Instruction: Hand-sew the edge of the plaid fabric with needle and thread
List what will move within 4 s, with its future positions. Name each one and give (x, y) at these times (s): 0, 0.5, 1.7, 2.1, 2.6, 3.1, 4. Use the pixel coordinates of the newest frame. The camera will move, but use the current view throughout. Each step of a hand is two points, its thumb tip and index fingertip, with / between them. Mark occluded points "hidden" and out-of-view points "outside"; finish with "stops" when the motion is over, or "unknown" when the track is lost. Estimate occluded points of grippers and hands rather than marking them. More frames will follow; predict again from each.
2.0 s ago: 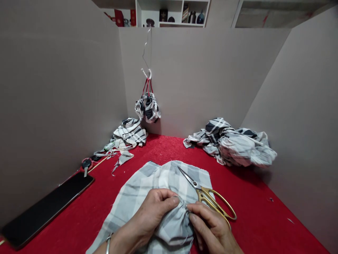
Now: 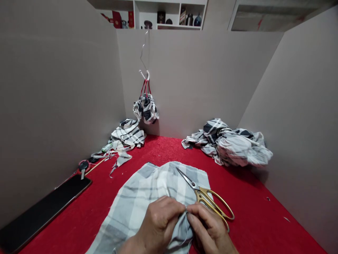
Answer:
light grey plaid fabric piece: (152, 205) (152, 206) (153, 207) (153, 208) (152, 208) (147, 212) (149, 212)
left hand: (181, 211)/(188, 212) (181, 201)/(181, 207) (179, 202)/(175, 210) (179, 207)/(176, 212) (182, 208)/(180, 211) (188, 221)/(180, 225) (196, 227)/(188, 232)
right hand: (190, 214)/(185, 217) (190, 216)/(181, 217) (189, 217)/(181, 216) (188, 217)/(183, 221) (189, 215)/(187, 202) (185, 214)/(187, 222) (177, 193)/(180, 200)

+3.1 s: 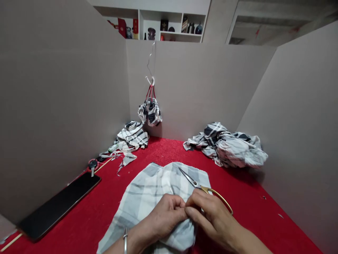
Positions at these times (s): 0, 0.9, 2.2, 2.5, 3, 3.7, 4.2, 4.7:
light grey plaid fabric piece: (156, 205) (158, 204) (159, 201) stops
sewing needle with white thread: hidden hidden (188, 184) (244, 154) (288, 149) outside (261, 172) (236, 213)
left hand: (193, 213)/(185, 216) (199, 217)/(193, 221) (191, 208)/(184, 210) (190, 205)/(185, 210) (191, 205)/(186, 210) (190, 207)/(185, 210) (197, 222)/(193, 212) (190, 208)/(187, 204)
right hand: (190, 206)/(191, 214) (182, 189)/(185, 195) (191, 181)/(190, 183) (246, 159)/(238, 158) (284, 151)/(279, 151) outside (266, 176)/(255, 174) (226, 221)/(221, 219)

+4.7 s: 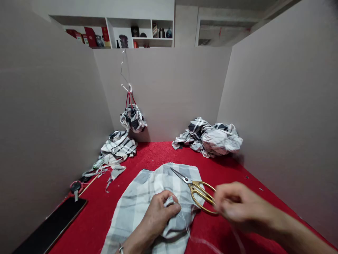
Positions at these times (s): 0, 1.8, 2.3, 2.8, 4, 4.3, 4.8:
light grey plaid fabric piece: (152, 206) (151, 212) (151, 213) (151, 214) (153, 209) (151, 209) (149, 207)
sewing needle with white thread: (218, 200) (243, 173) (239, 194) (234, 220) (194, 205) (190, 191) (167, 194)
left hand: (181, 206)/(178, 203) (166, 192)/(164, 199) (165, 194)/(161, 202) (168, 194)/(165, 201) (157, 186)/(158, 194) (160, 191)/(164, 186) (159, 191)/(160, 176)
right hand: (210, 210)/(208, 209) (242, 177)/(237, 171) unknown

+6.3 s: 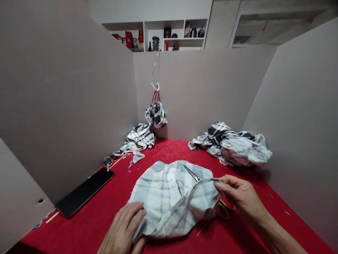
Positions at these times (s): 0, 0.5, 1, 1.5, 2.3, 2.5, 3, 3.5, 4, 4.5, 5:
light grey plaid fabric piece: (170, 199) (165, 201) (165, 201) (165, 198) (174, 191) (170, 196) (164, 199) (164, 199) (164, 199) (163, 198) (164, 193)
sewing needle with white thread: (215, 181) (218, 182) (216, 182) (218, 183) (211, 187) (209, 192) (205, 196) stops
left hand: (139, 234)/(145, 215) (154, 240)/(157, 232) (159, 236)/(157, 242) (151, 225)/(149, 237) (152, 199)/(149, 204) (147, 213)/(137, 218) (149, 194)/(149, 200) (153, 195)/(155, 195) (170, 202)/(172, 203) (169, 196)/(170, 199) (195, 204)/(196, 198)
right hand: (215, 182)/(219, 187) (216, 183)/(218, 186) (215, 184)/(217, 187) (216, 184)/(218, 187) (208, 190)/(208, 195) (207, 194)/(211, 200) (204, 196)/(210, 205) (202, 198)/(208, 210) (202, 198)/(209, 209) (203, 199)/(208, 209) (203, 196)/(207, 206)

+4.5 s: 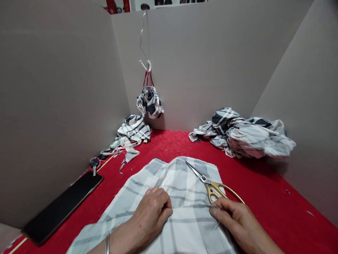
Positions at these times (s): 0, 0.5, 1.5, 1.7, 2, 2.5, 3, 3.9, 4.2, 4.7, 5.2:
sewing needle with white thread: (211, 207) (215, 208) (218, 198) (213, 207) (210, 202) (201, 206) (201, 206) (201, 209) (201, 208) (203, 210) (204, 213)
left hand: (168, 206)/(170, 210) (203, 220)/(203, 209) (200, 204)/(202, 206) (195, 195)/(198, 208) (200, 203)/(198, 208) (197, 200)/(199, 211) (198, 203)/(200, 211) (201, 205)/(201, 209) (195, 206)/(201, 210) (195, 208)/(202, 208) (196, 211)/(201, 216)
right hand: (211, 208)/(219, 221) (214, 209)/(218, 221) (223, 202)/(214, 194) (215, 207)/(212, 212) (213, 206)/(211, 213) (209, 215)/(204, 222) (208, 214)/(204, 223) (207, 216)/(202, 221) (209, 217)/(201, 216) (211, 222)/(201, 204) (212, 221)/(202, 208)

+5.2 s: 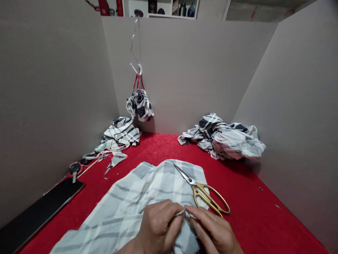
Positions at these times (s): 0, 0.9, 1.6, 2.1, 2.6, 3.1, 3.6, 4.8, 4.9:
right hand: (194, 222)/(185, 209) (193, 219)/(186, 210) (192, 219)/(184, 218) (194, 221)/(186, 219) (196, 223)/(189, 222) (197, 218)/(191, 218) (196, 219)/(190, 218) (192, 224)/(181, 209) (192, 223)/(181, 210)

